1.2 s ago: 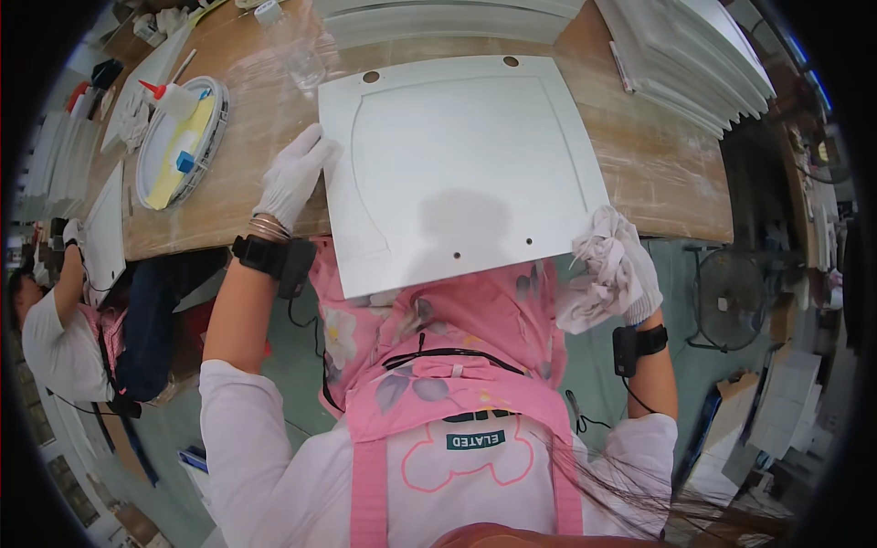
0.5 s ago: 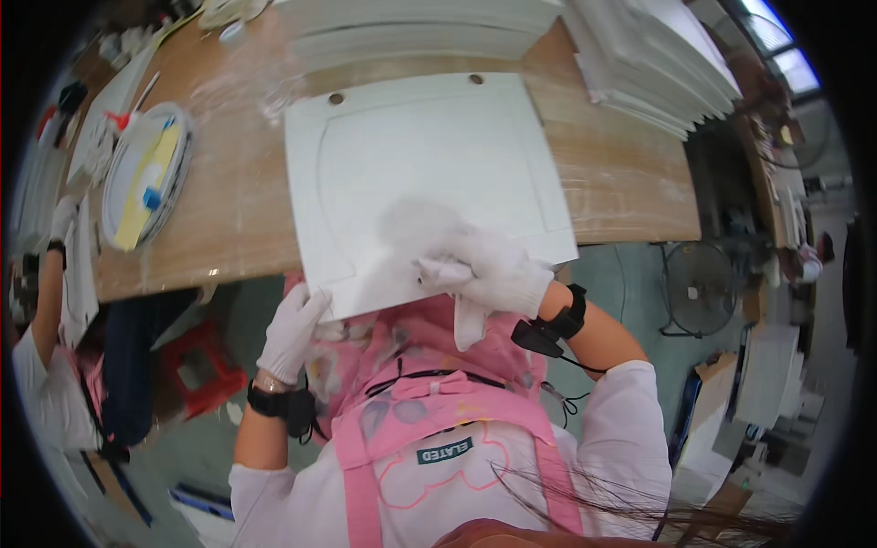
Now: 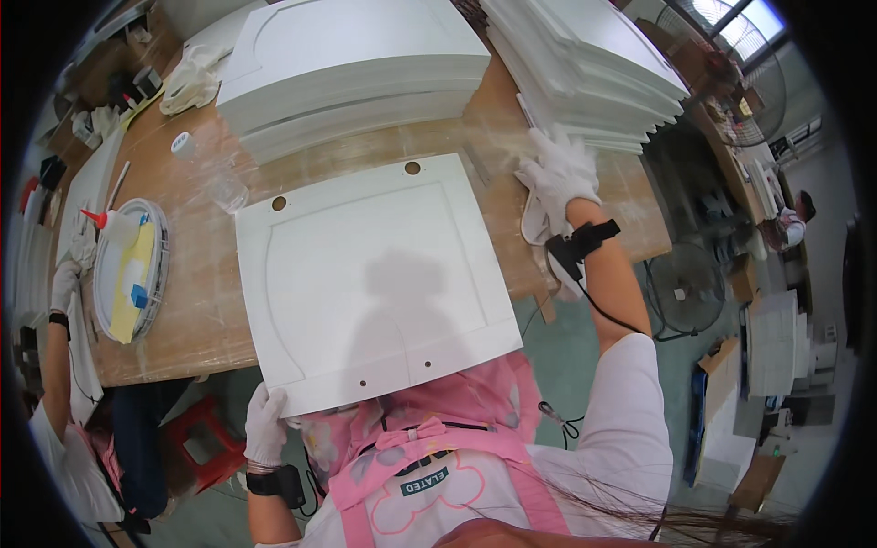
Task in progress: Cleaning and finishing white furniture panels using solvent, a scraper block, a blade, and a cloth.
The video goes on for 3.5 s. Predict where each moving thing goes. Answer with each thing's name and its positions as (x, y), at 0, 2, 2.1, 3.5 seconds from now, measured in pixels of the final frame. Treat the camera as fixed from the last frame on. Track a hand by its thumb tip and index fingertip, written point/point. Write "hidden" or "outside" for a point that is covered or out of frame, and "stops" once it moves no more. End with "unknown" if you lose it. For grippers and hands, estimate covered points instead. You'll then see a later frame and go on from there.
white cabinet door panel: (373, 281) (351, 280) stops
white wiping cloth: (543, 219) (486, 239) stops
left hand: (277, 389)/(285, 382) (288, 375)/(307, 376) stops
right hand: (531, 159)/(538, 132) (331, 336)/(307, 332) stops

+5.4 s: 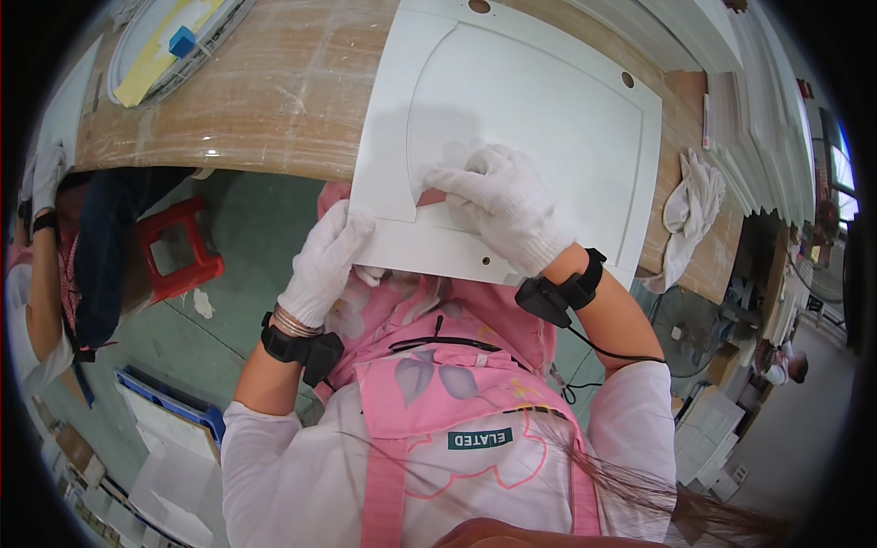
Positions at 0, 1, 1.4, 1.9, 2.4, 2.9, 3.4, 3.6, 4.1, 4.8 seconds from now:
metal scraper blade: (430, 197) (431, 197) (425, 208) (416, 213) (416, 214) (455, 178) (535, 188) (646, 201) (517, 294) (600, 273)
left hand: (363, 212)/(378, 216) (362, 211)/(378, 212) (362, 214)/(377, 212) (365, 212)/(379, 217) (366, 212)/(382, 215) (381, 236)/(367, 195) (415, 279)/(433, 234) (309, 165)/(290, 119) (465, 293)/(483, 275) (386, 218)/(388, 176)
right hand: (462, 195)/(429, 185) (465, 197)/(432, 183) (454, 209)/(424, 192) (438, 215)/(419, 197) (442, 215)/(423, 199) (483, 190)/(463, 168) (562, 201)/(546, 193) (637, 223)/(622, 226) (539, 310)/(534, 281) (597, 293)/(608, 270)

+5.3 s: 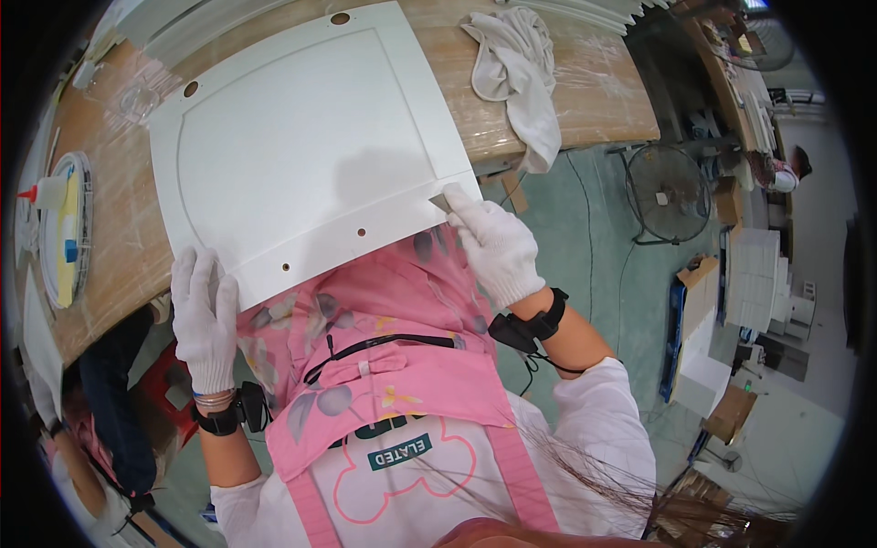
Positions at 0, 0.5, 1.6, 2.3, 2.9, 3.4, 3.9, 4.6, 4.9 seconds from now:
metal scraper blade: (441, 203) (444, 196) (448, 179) (344, 83) (234, 125) (235, 130) (232, 134) (242, 152) (264, 107)
left hand: (220, 283)/(204, 252) (222, 282)/(204, 252) (221, 274)/(201, 245) (236, 273)/(203, 244) (213, 241)/(185, 209) stops
right hand: (458, 225)/(448, 187) (457, 223)/(448, 188) (465, 199)/(454, 163) (342, 81)/(354, 86) (233, 123)/(213, 113) (234, 124)/(211, 115) (234, 132)/(212, 122) (240, 144)/(220, 135) (263, 100)/(251, 97)

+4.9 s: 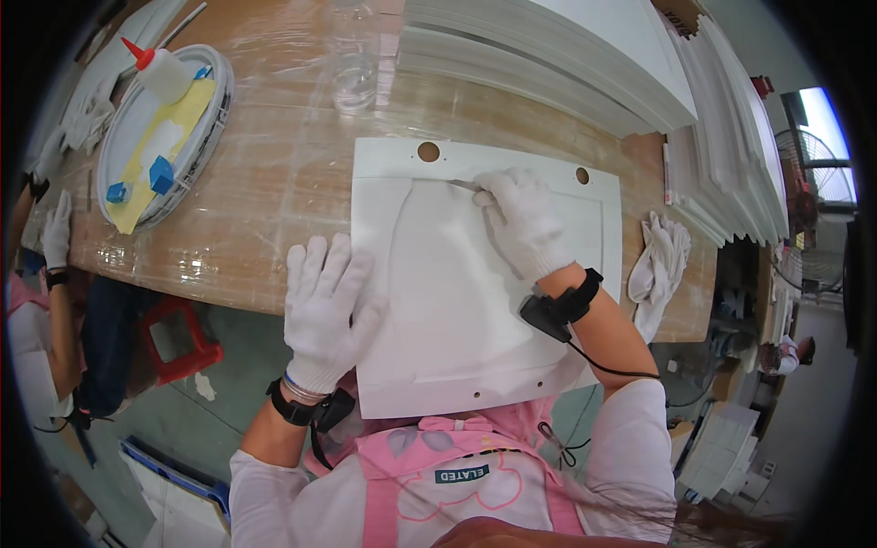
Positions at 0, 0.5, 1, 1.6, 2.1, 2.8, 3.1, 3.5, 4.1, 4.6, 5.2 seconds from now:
white wiping cloth: (659, 269) (659, 269) (659, 269) (659, 269) (659, 269) (659, 269) (659, 269) (644, 270) (645, 265) (470, 360) (424, 337)
metal scraper blade: (463, 185) (444, 183) (449, 182) (442, 182) (469, 188) (432, 220) (522, 107) (540, 127) stops
left hand: (367, 300)/(359, 253) (372, 296)/(364, 259) (368, 296)/(367, 259) (365, 298)/(367, 262) (363, 303)/(362, 268) (360, 302)/(363, 270) (359, 298)/(360, 264) (360, 335)/(360, 296) (362, 342)/(359, 320) (349, 335)/(357, 314) (320, 368)/(371, 346)
right hand: (488, 197)/(480, 186) (476, 194)/(467, 185) (472, 192)/(465, 183) (470, 192)/(464, 184) (497, 199)/(486, 184) (459, 218)/(460, 207) (543, 126)/(543, 114) (654, 221)/(671, 200) (672, 218)/(668, 193) (444, 389)/(424, 357) (412, 376)/(391, 348)

